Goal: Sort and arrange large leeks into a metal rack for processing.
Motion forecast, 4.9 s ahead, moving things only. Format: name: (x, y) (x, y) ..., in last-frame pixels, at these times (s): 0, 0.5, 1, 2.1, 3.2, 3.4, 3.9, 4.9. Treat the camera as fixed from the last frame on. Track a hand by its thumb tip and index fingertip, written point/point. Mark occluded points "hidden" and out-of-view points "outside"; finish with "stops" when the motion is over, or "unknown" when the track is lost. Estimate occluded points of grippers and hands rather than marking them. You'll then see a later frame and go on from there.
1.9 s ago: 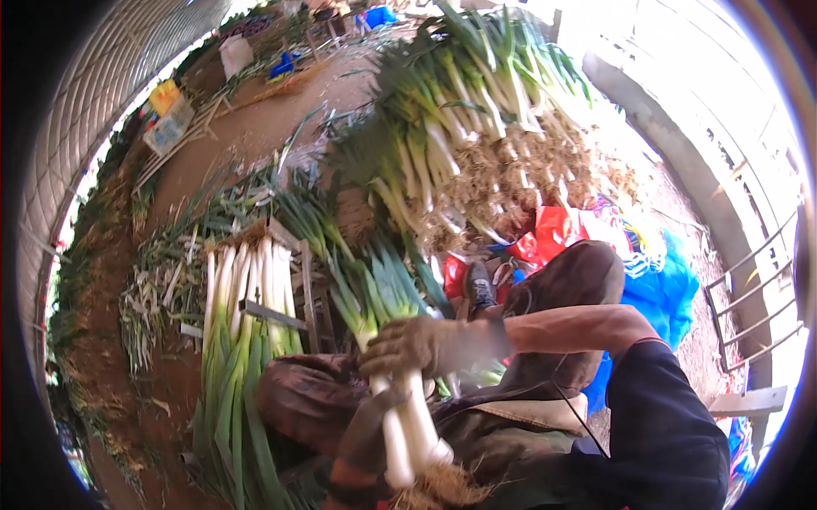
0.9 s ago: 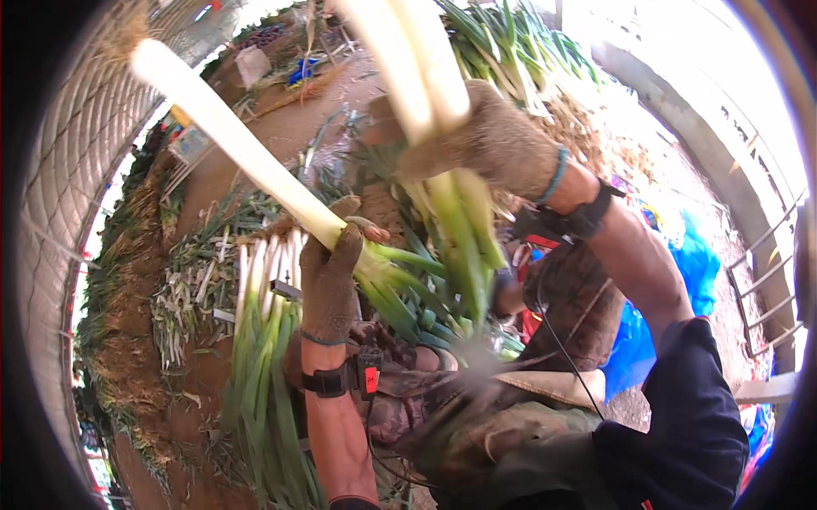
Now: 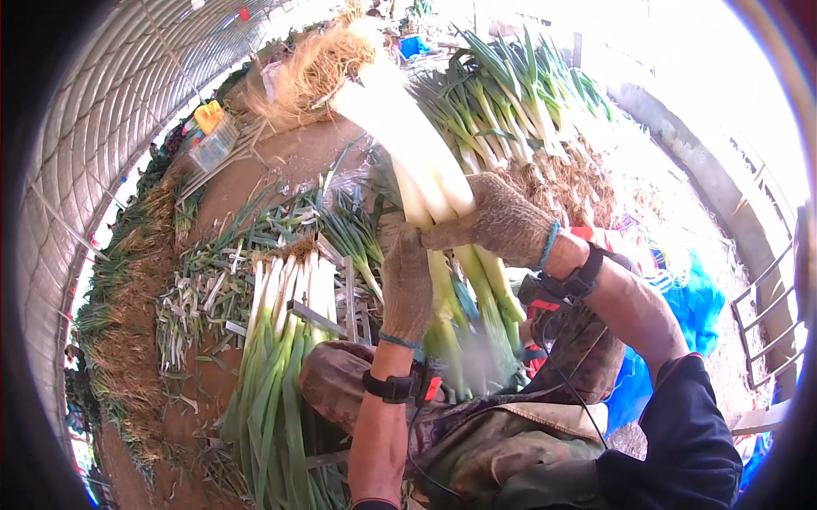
bunch of large leeks: (440, 210) (425, 229) (419, 241) (551, 195) (475, 223) (485, 245) (120, 416) (270, 340)
left hand: (403, 230)/(429, 237) (408, 267)/(424, 261) (422, 320)/(419, 282) (411, 308)/(410, 292) (506, 323)/(504, 283) (517, 323)/(509, 277) (127, 328)/(106, 272) (274, 368)/(274, 363)
right hand: (424, 247)/(427, 220) (423, 258)/(425, 235) (416, 268)/(420, 246) (538, 177)/(531, 156) (444, 260)/(404, 209) (463, 262)/(378, 210) (135, 346)/(102, 311) (311, 421)/(314, 423)

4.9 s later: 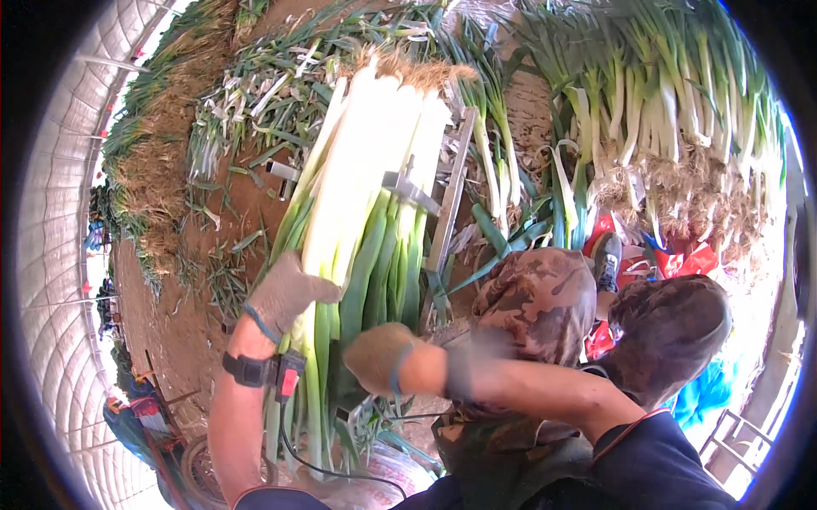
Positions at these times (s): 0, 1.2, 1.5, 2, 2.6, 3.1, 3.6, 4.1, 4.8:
bunch of large leeks: (334, 236) (396, 165) (397, 183) (384, 195) (377, 191) (391, 172) stops
left hand: (333, 292)/(333, 273) (396, 170)/(384, 169) (393, 167)/(381, 150) (361, 220)/(349, 168) (344, 202)/(338, 174) (357, 187)/(353, 158) (354, 195)/(354, 165) (367, 186)/(364, 161) (373, 181)/(360, 166)
right hand: (367, 366)/(370, 365) (452, 81)/(439, 75) (421, 108)/(413, 106) (406, 103)/(404, 100) (407, 114)/(391, 111) (493, 196)/(488, 192) (495, 200)/(490, 195) (529, 184)/(528, 176) (642, 87)/(637, 73)

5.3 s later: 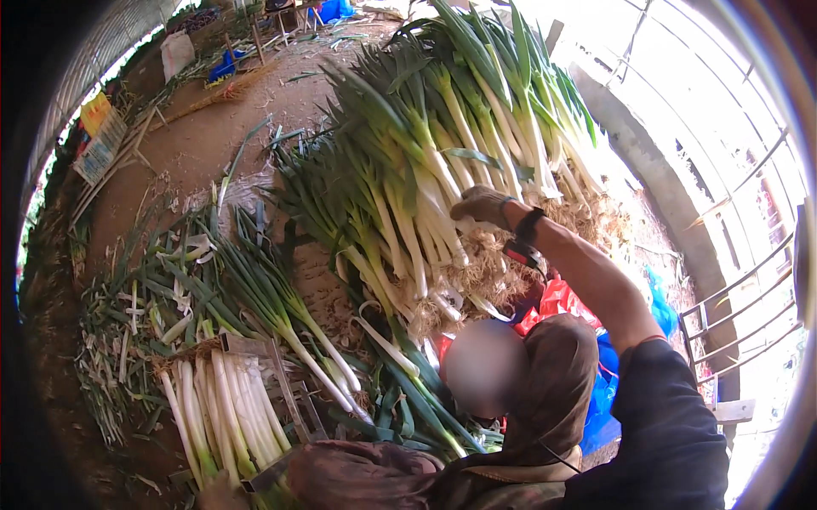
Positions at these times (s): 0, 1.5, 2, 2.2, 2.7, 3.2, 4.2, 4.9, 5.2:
large leek with roots: (437, 163) (418, 397) (403, 396) (404, 385) (406, 394) (407, 385) (367, 374) (343, 379) (276, 353)
large leek with roots: hidden hidden hidden (469, 194) (469, 194) (444, 176) (383, 400) (382, 416) (307, 392)
outer leek leaf: hidden (461, 425) (511, 453) hidden hidden hidden hidden hidden hidden
long green leek leaf: hidden hidden hidden hidden hidden hidden hidden (357, 308) (465, 385)
left hand: (227, 484)/(214, 465) (442, 446)/(449, 437) (425, 430)/(426, 414) (444, 428)/(441, 410) (468, 436)/(468, 429) (465, 421)/(459, 412) (382, 381)/(394, 371) (345, 363)/(363, 356) (286, 340)/(299, 334)
right hand: (455, 218)/(458, 217) (456, 418)/(455, 418) (490, 454)/(476, 442) (507, 504)/(495, 504) (498, 386)/(501, 368) (443, 218)/(453, 218) (391, 382)/(399, 381) (372, 387)/(374, 376) (487, 481)/(485, 468)

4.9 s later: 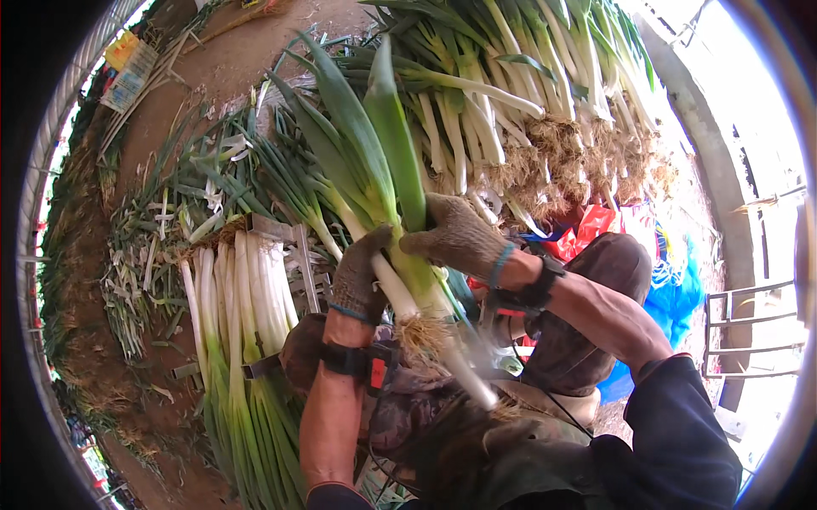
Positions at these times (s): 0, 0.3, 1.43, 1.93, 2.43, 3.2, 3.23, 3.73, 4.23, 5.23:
large leek with roots: (373, 255) (302, 227) (321, 210) (344, 211) (351, 239) (388, 375) (407, 391) outside outside outside
large leek with roots: (411, 268) (332, 249) (309, 172) (336, 183) (350, 220) (444, 403) (466, 422) outside outside hidden
slender leek with roots: (479, 88) (479, 88) (479, 88) (449, 116) (394, 223) (385, 298) (400, 306) (420, 410) (422, 409) (442, 227)
long green leek leaf: (402, 159) (505, 267) (421, 389) hidden hidden hidden hidden hidden hidden hidden
left hand: (379, 225)/(399, 224) (319, 201)/(333, 201) (341, 201)/(353, 208) (380, 223)/(390, 223) (386, 253)/(396, 254) (426, 408)/(434, 376) (439, 426)/(443, 390) outside outside outside
right hand: (405, 247)/(408, 239) (508, 387)/(508, 373) (451, 380)/(440, 366) (465, 142)/(477, 138) (432, 326)/(438, 311) (495, 308)/(492, 259) (495, 294)/(496, 244) (562, 247)/(562, 240) outside outside

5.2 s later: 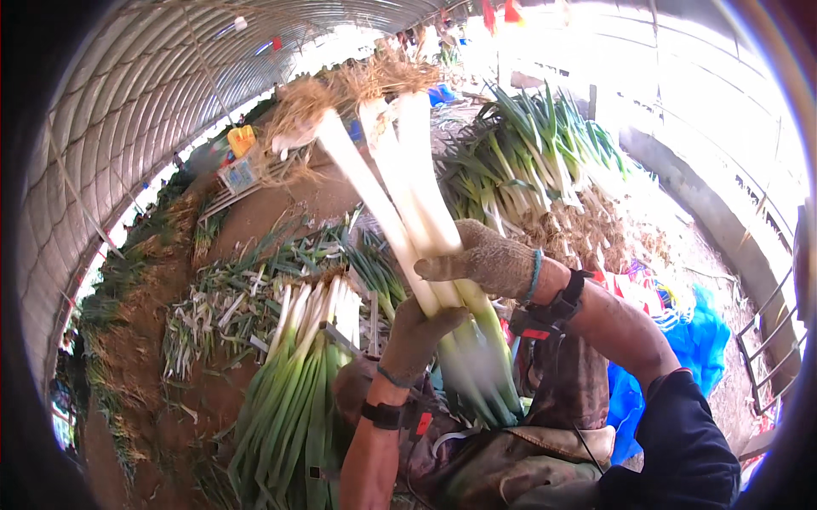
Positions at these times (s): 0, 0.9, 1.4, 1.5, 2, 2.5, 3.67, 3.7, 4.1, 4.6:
large leek with roots: (408, 255) (416, 232) (312, 308) (300, 317) (261, 346) (278, 331) (279, 329) (280, 327) (285, 320) (285, 320)
large leek with roots: (428, 242) (429, 229) (322, 306) (310, 315) (268, 346) (286, 333) (287, 334) (288, 332) (293, 325) (293, 325)
slender leek with roots: (447, 242) (443, 224) (329, 302) (316, 311) (275, 341) (293, 330) (297, 336) (296, 335) stops
thick leek with roots: hidden hidden hidden hidden hidden hidden hidden hidden (468, 195) (484, 189)
left hand: (459, 306)/(460, 292) (509, 317)/(430, 264) (346, 203)/(288, 129) (247, 228)/(212, 171) (264, 373)/(244, 356) (280, 346)/(266, 341) (283, 337)/(275, 328) (283, 332)/(277, 327) (288, 340)/(284, 331) (429, 250)/(418, 243)
right hand: (415, 276)/(416, 266) (389, 257)/(400, 228) (356, 183)/(330, 164) (350, 205)/(336, 194) (359, 279)/(360, 273) (292, 296)/(290, 282) (295, 317)/(287, 302) (293, 319)/(286, 304) (402, 247)/(398, 239) (504, 218)/(503, 205)

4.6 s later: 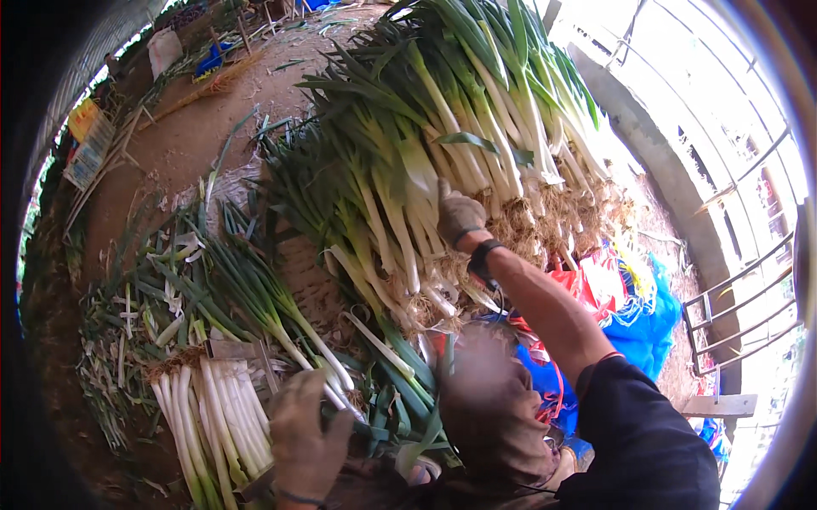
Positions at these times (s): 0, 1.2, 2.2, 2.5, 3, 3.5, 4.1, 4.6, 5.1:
thick leek with roots: (421, 172) (211, 376) (243, 451) (248, 400) (234, 377) (232, 368) (252, 370) (256, 381) (252, 410)
large leek with roots: hidden hidden hidden hidden (403, 214) (413, 210) (313, 306) (275, 358) (279, 378)
slender leek with roots: hidden hidden hidden hidden (347, 250) (347, 250) (347, 250) (347, 250) (322, 274)
left hand: (353, 410)/(317, 375) (230, 367)/(222, 349) (263, 397)/(272, 370) (248, 354)/(251, 351) (279, 357)/(276, 344) (281, 359)/(278, 348) (279, 347)/(286, 344) (292, 363)/(294, 360) (303, 386)/(296, 372)
right hand: (451, 212)/(445, 183) (398, 402)/(381, 346) (349, 466)/(378, 453) outside (423, 268)/(428, 257) (434, 221)/(424, 206) (343, 367)/(362, 359) (386, 285)/(394, 279) (366, 302)/(384, 301)

